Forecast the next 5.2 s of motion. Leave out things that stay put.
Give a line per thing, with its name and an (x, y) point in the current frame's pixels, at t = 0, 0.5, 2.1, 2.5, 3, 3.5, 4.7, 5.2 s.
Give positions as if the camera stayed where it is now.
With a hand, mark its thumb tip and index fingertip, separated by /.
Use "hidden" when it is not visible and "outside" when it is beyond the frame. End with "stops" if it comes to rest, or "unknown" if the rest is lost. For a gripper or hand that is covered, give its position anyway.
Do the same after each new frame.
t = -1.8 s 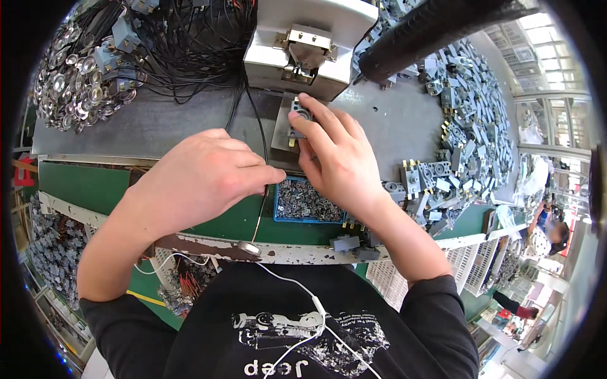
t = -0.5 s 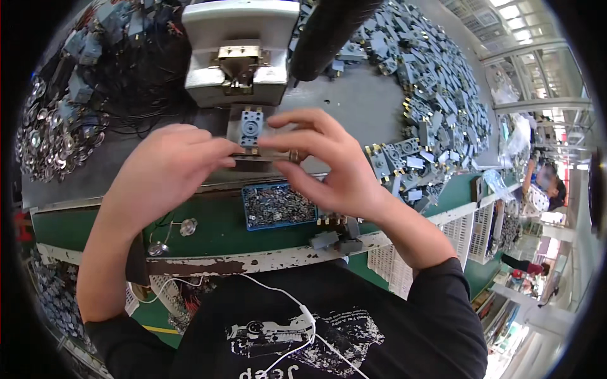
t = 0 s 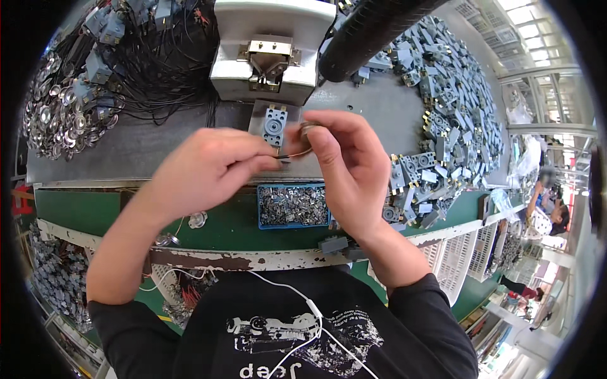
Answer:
metal disc capsule with black lead: (309, 131) (313, 161) (273, 127) (274, 128) (278, 130) (280, 130) (275, 128) (275, 130)
black electric screwdriver: (384, 19) (384, 19) (384, 19) (418, 29) outside outside (358, 1) (342, 3)
left hand: (254, 165)/(263, 151) (248, 161)/(273, 155) (258, 141)/(264, 124) (263, 143)/(261, 128) (270, 146)/(265, 131) (272, 147)/(268, 131) (271, 147)/(265, 130) (266, 147)/(260, 129)
right hand: (307, 134)/(302, 118) (300, 180)/(290, 135) (481, 48)/(527, 35) outside outside unknown

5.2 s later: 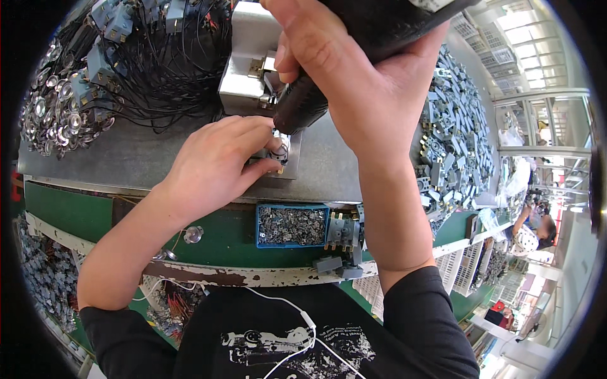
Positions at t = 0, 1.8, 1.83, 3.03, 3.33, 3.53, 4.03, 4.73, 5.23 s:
black electric screwdriver: (365, 28) (378, 37) (377, 36) (383, 43) (379, 42) (367, 69) (451, 75) outside (432, 72)
left hand: (269, 167)/(264, 148) (270, 169)/(265, 146) (270, 169)/(265, 146) (275, 165)/(269, 145) (274, 169)/(272, 147) (272, 163)/(269, 140) (275, 241)/(276, 237) (287, 242)/(290, 237) (270, 166)/(269, 159)
right hand: (263, 23)/outside (290, 13)/outside (291, 13)/outside (260, 40)/(284, 17) (254, 31)/(277, 6) (292, 67)/(328, 42) outside outside (357, 41)/(400, 20)

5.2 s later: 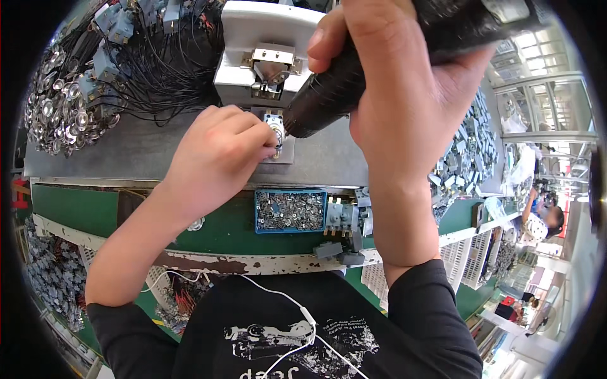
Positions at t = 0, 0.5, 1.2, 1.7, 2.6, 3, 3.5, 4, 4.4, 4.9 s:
grey switch housing with brass terminals: (274, 133) (274, 142) (272, 139) (277, 136) (276, 136) (274, 136) (270, 141) (272, 143) (269, 148) hidden
metal disc capsule with black lead: (276, 133) (273, 140) (272, 138) (277, 135) (275, 135) (274, 134) (269, 138) (272, 141) (268, 151) hidden
black electric screwdriver: (408, 47) (419, 71) (415, 77) (432, 78) (429, 76) (422, 74) (373, 39) (393, 60) (440, 69) (408, 18)
left hand: (266, 153)/(264, 146) (272, 154)/(264, 134) (272, 153)/(268, 130) (271, 155)/(265, 135) (274, 151)/(267, 140) (274, 152)/(265, 135) (271, 151)/(270, 119) (275, 155)/(275, 125) (261, 170)/(274, 140) (106, 6)/outside
right hand: (323, 23)/(364, 0) (322, 35)/outside (348, 36)/outside (388, 40)/outside (379, 37)/(485, 1) (371, 33)/outside (267, 48)/(277, 30) (248, 64)/outside (396, 10)/outside (490, 104)/(517, 84)

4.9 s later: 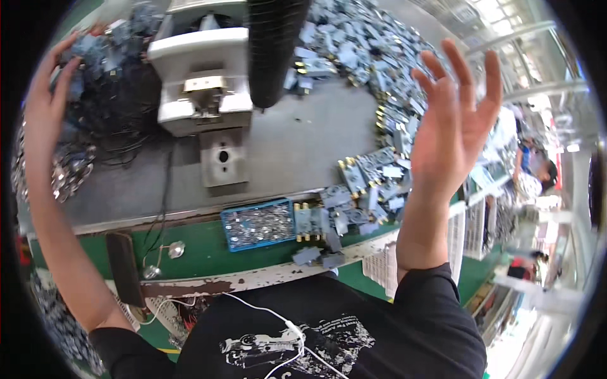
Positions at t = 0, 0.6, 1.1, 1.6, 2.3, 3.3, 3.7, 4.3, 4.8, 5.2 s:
grey switch housing with brass terminals: hidden (397, 121) (389, 124) (332, 136) (252, 151) (236, 151) stops
metal disc capsule with black lead: (152, 272) (152, 272) (152, 272) (135, 267) (105, 257) (239, 264) (246, 258) (261, 236) (259, 176) (252, 145)
left hand: (69, 62)/(74, 35) (105, 78)/(100, 38) (151, 234)/(143, 227) (167, 237)/(158, 230) (121, 216)/(133, 213) (222, 224)/(234, 212) (232, 221)/(240, 211) (228, 210)/(241, 194) (202, 191)/(216, 178) (232, 193)/(236, 181)
right hand: (438, 77)/(470, 49) (398, 134)/(397, 119) (391, 133)/(382, 112) (340, 135)/(332, 101) (255, 167)/(240, 136) unknown

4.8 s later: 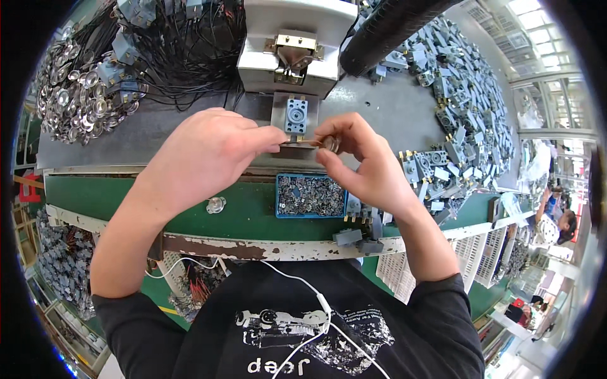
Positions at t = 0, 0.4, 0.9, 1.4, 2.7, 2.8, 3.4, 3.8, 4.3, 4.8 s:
black electric screwdriver: (403, 14) (403, 14) (403, 14) (403, 14) (450, 34) (452, 31) outside outside (397, 7) (366, 3)
metal disc capsule with black lead: (330, 144) (333, 111) (322, 156) (317, 160) (300, 119) (298, 120) (293, 121) (298, 120) stops
left hand: (257, 151)/(275, 139) (290, 159)/(296, 147) (274, 168)/(281, 155) (274, 165)/(286, 159) (285, 137)/(285, 122) stops
right hand: (319, 157)/(319, 133) (338, 115)/(334, 90) (314, 177)/(305, 142) (315, 177)/(300, 150) outside outside unknown

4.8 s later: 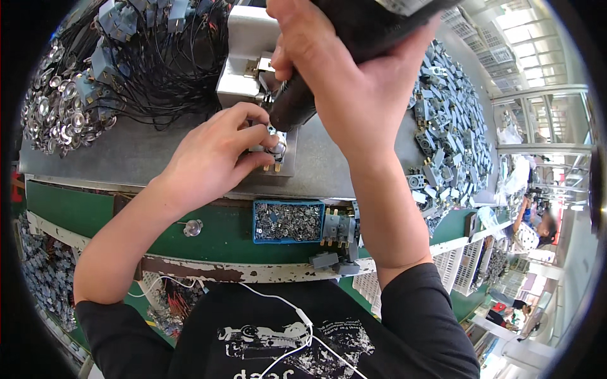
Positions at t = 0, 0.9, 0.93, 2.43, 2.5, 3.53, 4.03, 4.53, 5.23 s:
black electric screwdriver: (356, 28) (346, 83) (342, 80) (391, 78) (392, 80) (355, 67) (354, 89) (444, 97) (431, 50)
grey switch housing with brass terminals: (275, 149) (273, 149) (273, 149) (273, 146) (273, 147) (273, 161) (272, 164) (272, 160) outside
metal disc capsule with black lead: (276, 148) (273, 145) (273, 145) (275, 146) (273, 147) hidden hidden (271, 163) hidden
left hand: (264, 161)/(263, 146) (266, 216)/(273, 208) (263, 230)/(270, 222) (265, 164)/(261, 159) (264, 164)/(260, 157) (262, 179)/(261, 146) (267, 166)/(264, 133) (264, 180)/(277, 154) (160, 23)/outside
right hand: (266, 19)/outside (289, 55)/(419, 1) (289, 53)/(420, 1) (362, 95)/(411, 37) (353, 98)/(409, 36) (240, 91)/outside (248, 113)/(266, 33) (461, 46)/(426, 19) (409, 132)/(530, 122)

